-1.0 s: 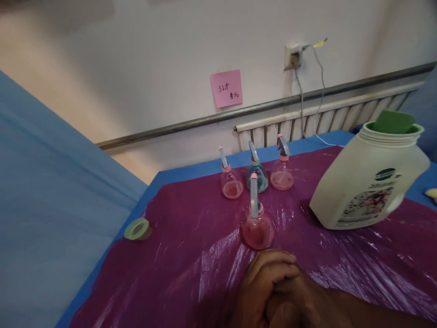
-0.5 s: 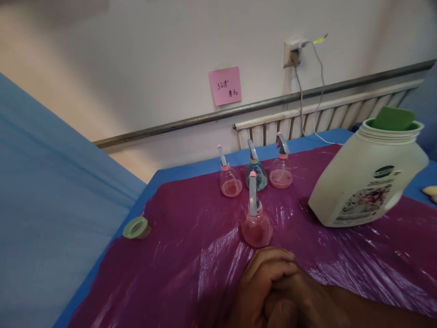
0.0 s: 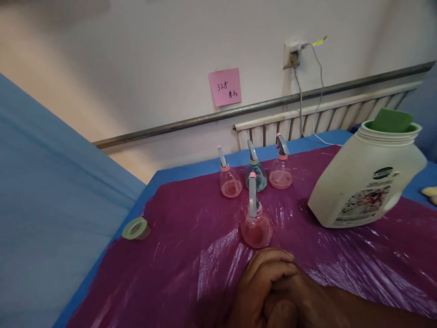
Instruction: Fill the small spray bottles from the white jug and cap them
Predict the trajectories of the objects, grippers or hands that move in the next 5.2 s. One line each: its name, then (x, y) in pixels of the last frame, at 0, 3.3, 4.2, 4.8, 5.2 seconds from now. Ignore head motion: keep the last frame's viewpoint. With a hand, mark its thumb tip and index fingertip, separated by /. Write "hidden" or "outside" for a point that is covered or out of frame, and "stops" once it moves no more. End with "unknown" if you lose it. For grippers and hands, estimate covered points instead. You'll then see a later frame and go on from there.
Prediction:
left hand: (302, 326)/(300, 275) (289, 327)/(294, 274) (289, 323)/(293, 271) (290, 318)/(293, 268) (293, 322)/(295, 271)
right hand: (251, 272)/(251, 271) (248, 261)/(263, 263) (253, 304)/(263, 296) unknown

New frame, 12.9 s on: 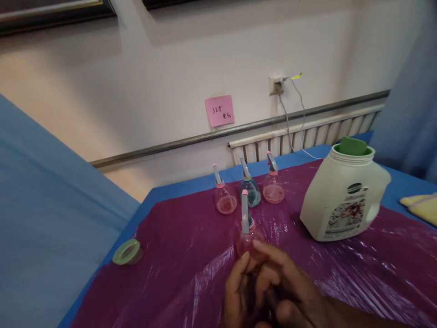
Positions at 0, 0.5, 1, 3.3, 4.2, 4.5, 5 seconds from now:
clear pink spray bottle: (250, 241) (250, 241) (250, 241) (250, 241) (250, 241) (253, 245) (259, 247)
pink and gray trigger spray head: (245, 210) (245, 210) (245, 210) (245, 210) (245, 210) (245, 210) (255, 215)

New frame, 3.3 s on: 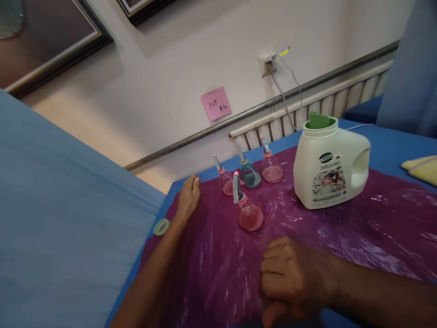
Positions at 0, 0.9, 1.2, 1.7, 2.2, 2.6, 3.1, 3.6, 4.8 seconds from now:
clear pink spray bottle: (249, 214) (249, 214) (250, 216) (256, 217) (261, 216) (264, 216) (263, 216) (265, 214) (267, 214)
pink and gray trigger spray head: (237, 188) (237, 188) (237, 188) (245, 192) (250, 193) (255, 191) (250, 193) hidden (270, 189)
right hand: outside/(277, 296) (254, 194)/(253, 181) (253, 208)/(248, 195) (249, 211)/(250, 199) (255, 209)/(251, 203) (252, 206)/(259, 200) (251, 211)/(256, 196) unknown

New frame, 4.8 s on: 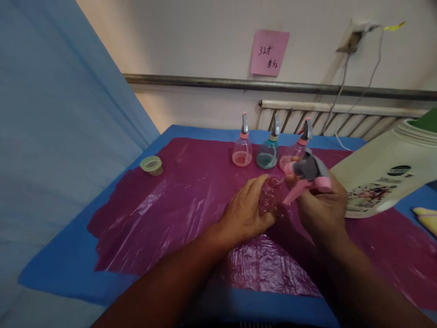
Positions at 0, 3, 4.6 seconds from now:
clear pink spray bottle: (270, 197) (266, 197) (257, 172)
pink and gray trigger spray head: (308, 172) (152, 208) (152, 208)
left hand: (275, 211)/(270, 177) (271, 207)/(261, 174) (262, 182)/(247, 153)
right hand: (284, 181)/(288, 168) (297, 209)/(296, 183) unknown

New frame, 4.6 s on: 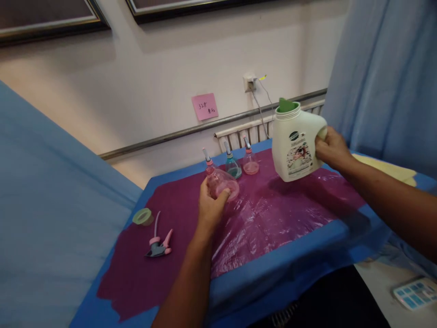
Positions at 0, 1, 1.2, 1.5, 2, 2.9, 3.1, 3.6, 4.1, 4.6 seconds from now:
clear pink spray bottle: (223, 184) (215, 193) (212, 194) (210, 200) (213, 198) (215, 192) (215, 194) (215, 189) (217, 184) (217, 182)
white jug with green spout: hidden (283, 162) (284, 162) (282, 164) (272, 168) (268, 171) stops
left hand: (228, 189)/(213, 175) (219, 193)/(206, 185) (216, 197)/(202, 187) (214, 202)/(200, 186) (217, 205)/(203, 184) (218, 203)/(212, 181) (217, 205)/(212, 181) (213, 201)/(214, 180) (209, 198)/(216, 177) (208, 196)/(214, 180)

